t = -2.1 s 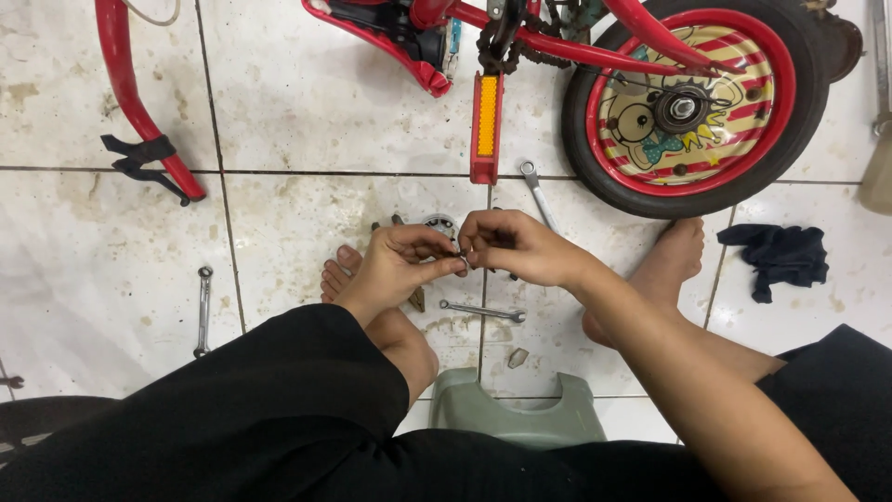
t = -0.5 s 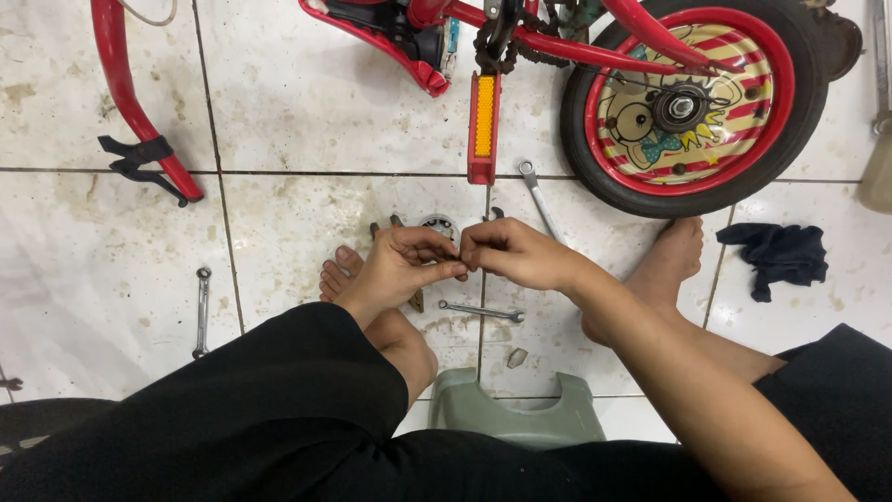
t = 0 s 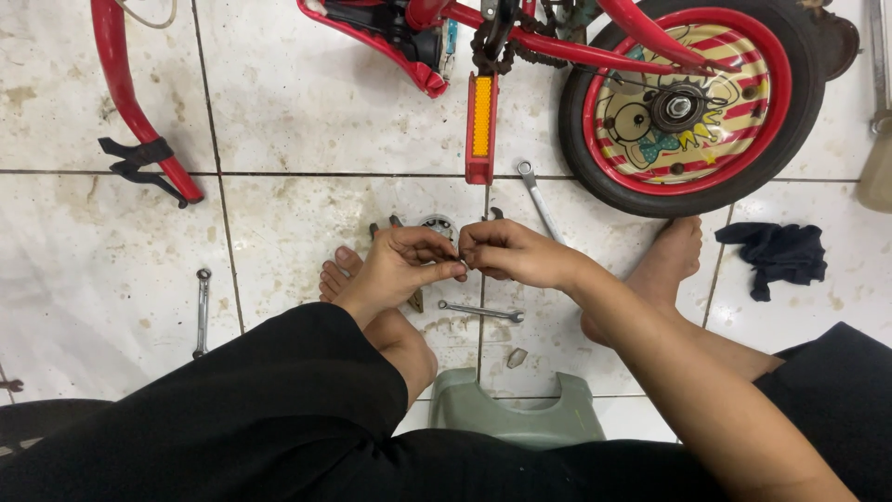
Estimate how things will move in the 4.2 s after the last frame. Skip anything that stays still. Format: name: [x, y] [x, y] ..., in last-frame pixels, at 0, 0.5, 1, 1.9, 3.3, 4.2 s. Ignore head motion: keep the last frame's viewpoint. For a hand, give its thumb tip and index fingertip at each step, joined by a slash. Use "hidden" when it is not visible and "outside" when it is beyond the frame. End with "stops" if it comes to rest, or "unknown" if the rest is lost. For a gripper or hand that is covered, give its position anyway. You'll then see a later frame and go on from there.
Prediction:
rusty teal bicycle fender: [578, 17] [578, 17] [578, 17] [578, 17] [709, 9] outside
left hand: [459, 274]/[454, 255] [459, 274]/[454, 255] [460, 276]/[455, 257] [413, 229]/[407, 218] [585, 280]/[638, 113] [549, 40]/outside
right hand: [467, 253]/[479, 271] [464, 256]/[476, 274] [461, 252]/[487, 275] [512, 234]/[530, 240] [697, 74]/[682, 31] outside/[790, 16]

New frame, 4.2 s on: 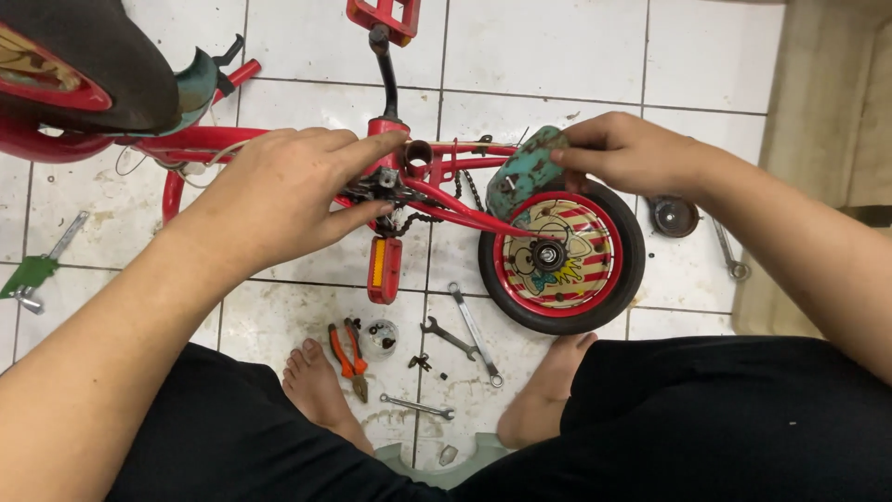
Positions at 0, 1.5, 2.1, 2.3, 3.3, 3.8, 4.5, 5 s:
rusty teal bicycle fender: [530, 170] [526, 115] [531, 170] [520, 173] [507, 181] [502, 183] stops
left hand: [374, 202]/[389, 137] [511, 254]/[511, 217] [396, 201]/[406, 146] [399, 207]/[414, 150] [404, 199]/[418, 160] [409, 198]/[421, 165] [410, 199]/[421, 167] [399, 198]/[423, 143]
right hand: [559, 157]/[558, 181] [626, 182]/[580, 84] [583, 205]/[559, 150] [566, 209]/[545, 158] [531, 223]/[523, 162] [525, 223]/[520, 165] [526, 221]/[531, 173] [520, 218]/[519, 157]

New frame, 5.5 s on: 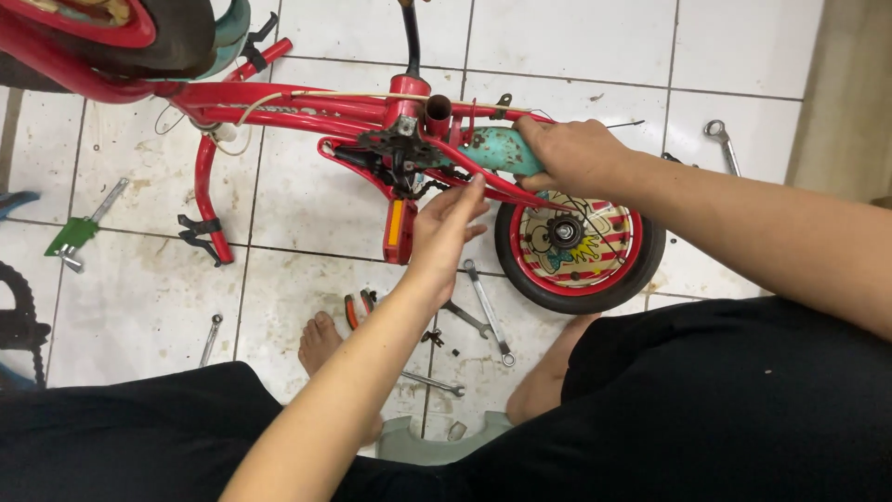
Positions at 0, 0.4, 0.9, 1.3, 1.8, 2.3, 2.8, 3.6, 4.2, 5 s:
rusty teal bicycle fender: [505, 151] [510, 149] [507, 152] [509, 149] [484, 146] [479, 135] [471, 135] [453, 146] stops
left hand: [484, 179]/[475, 192] [440, 151]/[462, 149] [424, 142]/[457, 152] [479, 164]/[464, 162] [481, 147]/[453, 153] [482, 143]/[461, 152] [469, 149]/[460, 144] [443, 144]/[452, 146] [472, 153]/[448, 143] [476, 155]/[451, 142]
right hand: [527, 180]/[532, 137] [533, 179]/[535, 136] [535, 182]/[541, 136] [538, 190]/[557, 134] [504, 153]/[480, 123] [503, 145]/[477, 113] [486, 121]/[471, 123] [495, 134]/[469, 124] [495, 135]/[467, 125] [485, 132]/[468, 121]

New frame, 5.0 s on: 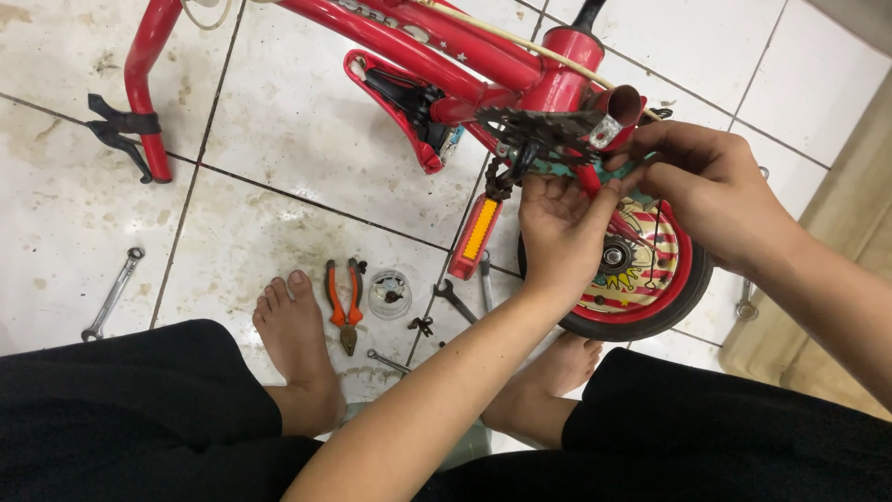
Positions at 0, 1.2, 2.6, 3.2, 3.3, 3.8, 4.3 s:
rusty teal bicycle fender: [592, 170] [614, 170] [619, 183] [621, 182] [619, 181] [630, 194] [633, 178]
left hand: [612, 194]/[579, 160] [616, 183]/[574, 157] [627, 255]/[612, 176] [621, 266]/[610, 164] [624, 269]/[614, 164] [548, 313]/[547, 240] [454, 298]/[455, 217]
right hand: [646, 177]/[619, 147] [631, 206]/[624, 138] [626, 210]/[625, 161] [628, 211]/[627, 160] [631, 213]/[630, 162] [637, 218]/[640, 164] [638, 218]/[651, 166]

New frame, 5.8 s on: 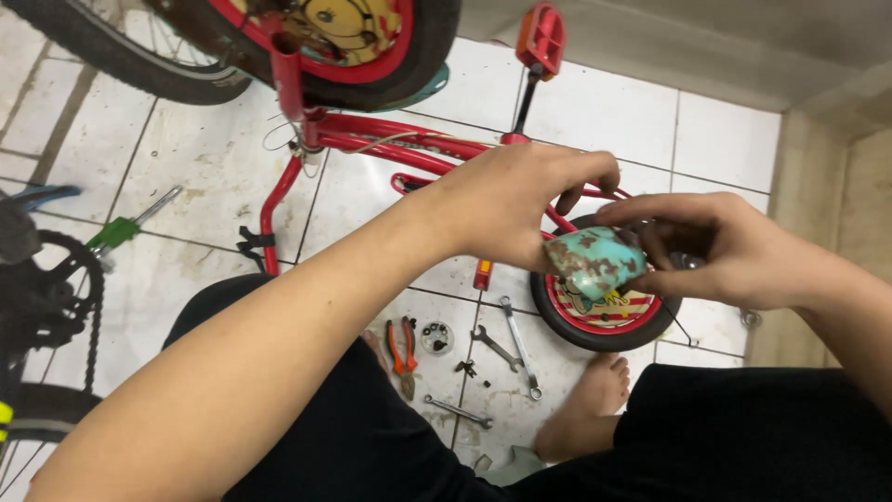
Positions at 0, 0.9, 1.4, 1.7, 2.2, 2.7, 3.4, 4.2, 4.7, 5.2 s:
rusty teal bicycle fender: [596, 259] [618, 127] [626, 161] [631, 200] [585, 200] [573, 198] [577, 203] stops
left hand: [569, 265]/[597, 194] [599, 101]/[625, 52] [611, 198]/[596, 146] [542, 233]/[542, 218] [532, 274]/[544, 193] [544, 272]/[540, 203] [545, 270]/[538, 197] [549, 263]/[545, 199] stops
right hand: [651, 290]/[603, 226] [657, 208]/[672, 100] [640, 220]/[633, 152] [650, 245]/[633, 195] [619, 247]/[608, 204] [607, 240]/[597, 192] [596, 244]/[592, 201] [594, 242]/[589, 198] stops

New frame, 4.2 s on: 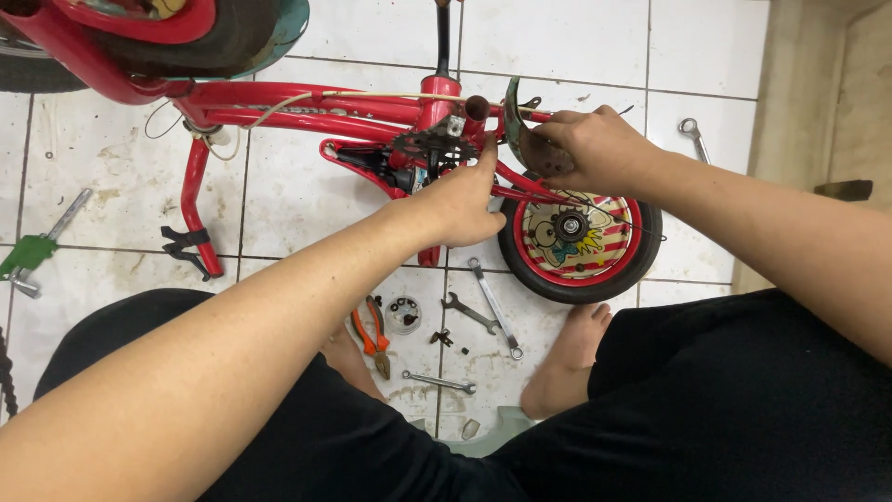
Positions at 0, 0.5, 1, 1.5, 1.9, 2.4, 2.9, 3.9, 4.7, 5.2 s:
rusty teal bicycle fender: [534, 144] [531, 140] [530, 140] [530, 137] [526, 139] [524, 142] [527, 144] [532, 143] [509, 299] [488, 289]
left hand: [495, 212]/[486, 142] [490, 222]/[485, 148] [488, 216]/[482, 148] [485, 212]/[480, 147] [484, 221]/[481, 155] [478, 226]/[481, 148] [476, 218]/[478, 144] [484, 218]/[484, 150] [275, 225]/[308, 146] outside
right hand: [550, 183]/[540, 134] [548, 183]/[537, 129] [546, 182]/[537, 128] [545, 182]/[538, 129] [549, 184]/[536, 131] [552, 189]/[535, 136] [550, 185]/[534, 133] [548, 181]/[536, 130] [565, 299]/[538, 273] [537, 287]/[520, 264]

